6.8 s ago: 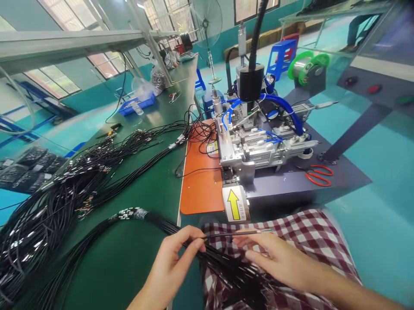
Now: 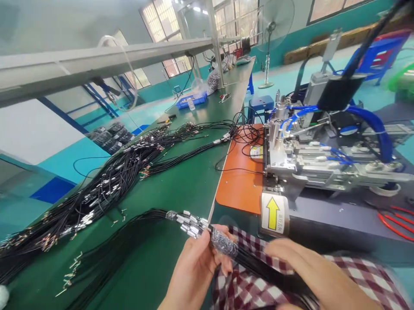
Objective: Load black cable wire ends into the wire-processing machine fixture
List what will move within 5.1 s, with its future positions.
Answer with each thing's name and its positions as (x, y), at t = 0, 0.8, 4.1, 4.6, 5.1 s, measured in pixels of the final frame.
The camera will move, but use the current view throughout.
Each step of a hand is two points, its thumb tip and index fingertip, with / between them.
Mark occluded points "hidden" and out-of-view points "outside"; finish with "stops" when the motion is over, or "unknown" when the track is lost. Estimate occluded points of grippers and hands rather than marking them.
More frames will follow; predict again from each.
bundle of black cables with silver connectors: (193, 226) (198, 235) (207, 153) (212, 149) (217, 145)
loose looped black cable: (237, 171) (237, 171) (237, 171) (249, 154) (246, 152)
left hand: (213, 232)/(225, 237) (216, 237)/(227, 244) (231, 162)/(229, 157) (254, 153)/(253, 153) (227, 163)/(223, 171)
right hand: (260, 280)/(247, 248) (227, 240)/(229, 256) unknown

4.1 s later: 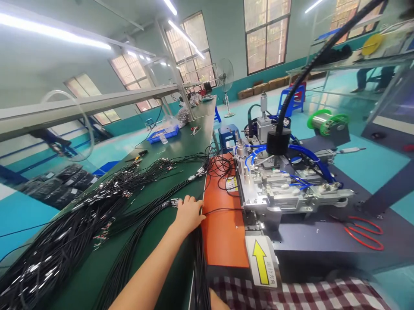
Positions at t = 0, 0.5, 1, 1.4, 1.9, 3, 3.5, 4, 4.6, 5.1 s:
bundle of black cables with silver connectors: (175, 203) (177, 200) (179, 197) (171, 202) (170, 197) (173, 196) (172, 199) (178, 193) (183, 189) (183, 189)
single black cable with colored wire ends: hidden hidden hidden hidden hidden (207, 216) (216, 226) (218, 225) (220, 224) (220, 216)
loose looped black cable: (221, 209) (226, 189) (222, 190) stops
left hand: (207, 207)/(205, 199) (230, 190)/(229, 189) (200, 214)/(197, 224) (181, 238)/(176, 248) (179, 234)/(175, 237) (174, 237)/(174, 231) (146, 264)/(145, 252) (207, 226)/(204, 215) (267, 249)/(273, 251) (267, 235)/(269, 232)

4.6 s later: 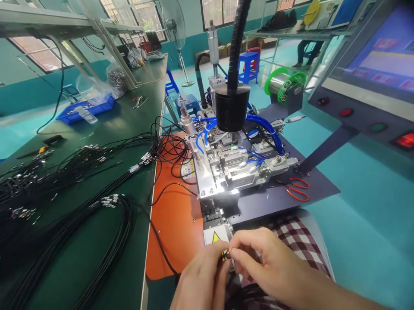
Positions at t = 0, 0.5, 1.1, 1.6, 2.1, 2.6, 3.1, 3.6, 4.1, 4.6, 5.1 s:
single black cable with colored wire ends: (162, 248) (161, 237) (158, 237) (157, 239) (159, 234) (159, 232) (159, 233) (159, 233) (159, 232) (160, 234) (159, 235)
left hand: (223, 261)/(231, 257) (223, 243)/(226, 230) (221, 242)/(222, 230) (224, 241)/(222, 237) (228, 236)/(220, 243) (226, 232)/(226, 238) (222, 230)/(222, 232) (220, 230)/(220, 230) (219, 228)/(220, 229) (215, 228)/(216, 244) (218, 231)/(219, 246)
right hand: (232, 250)/(235, 267) (230, 234)/(232, 242) (227, 236)/(229, 238) (229, 241)/(230, 249) (231, 232)/(231, 235) (233, 225)/(231, 230) (231, 234)/(223, 223) (230, 232)/(226, 232) (220, 234)/(223, 243) (218, 241)/(224, 250) (221, 233)/(225, 242)

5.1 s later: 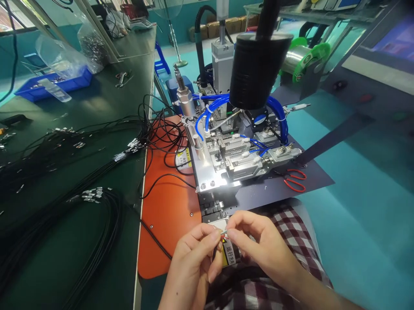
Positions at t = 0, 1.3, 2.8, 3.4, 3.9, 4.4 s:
single black cable with colored wire ends: (152, 235) (159, 226) (156, 227) stops
left hand: (221, 228)/(223, 244) (229, 242)/(219, 237) (224, 232)/(223, 245) (231, 249)/(226, 258) (230, 240)/(227, 247) (234, 243)/(228, 246)
right hand: (224, 231)/(229, 239) (230, 232)/(234, 240) (227, 233)/(231, 241) (230, 238)/(233, 248) (229, 238)/(233, 249) (234, 237)/(238, 247)

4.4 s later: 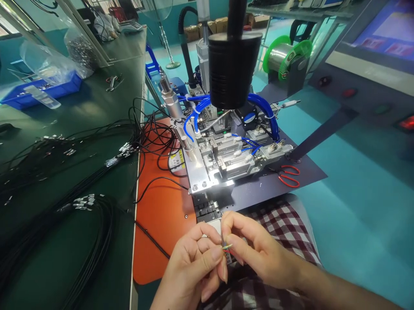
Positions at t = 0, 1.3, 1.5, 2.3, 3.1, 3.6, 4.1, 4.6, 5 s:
left hand: (226, 244)/(221, 247) (222, 236)/(218, 244) (222, 237)/(220, 242) (218, 238)/(215, 231) (235, 255)/(232, 261) (221, 236)/(220, 246) (220, 235)/(219, 243) (218, 233)/(214, 245) (221, 242)/(215, 253)
right hand: (226, 238)/(230, 248) (232, 240)/(233, 252) (231, 238)/(232, 252) (222, 232)/(228, 247) (233, 250)/(234, 258) (232, 238)/(232, 238) (231, 240)/(226, 243) (224, 234)/(228, 248) (223, 239)/(225, 248)

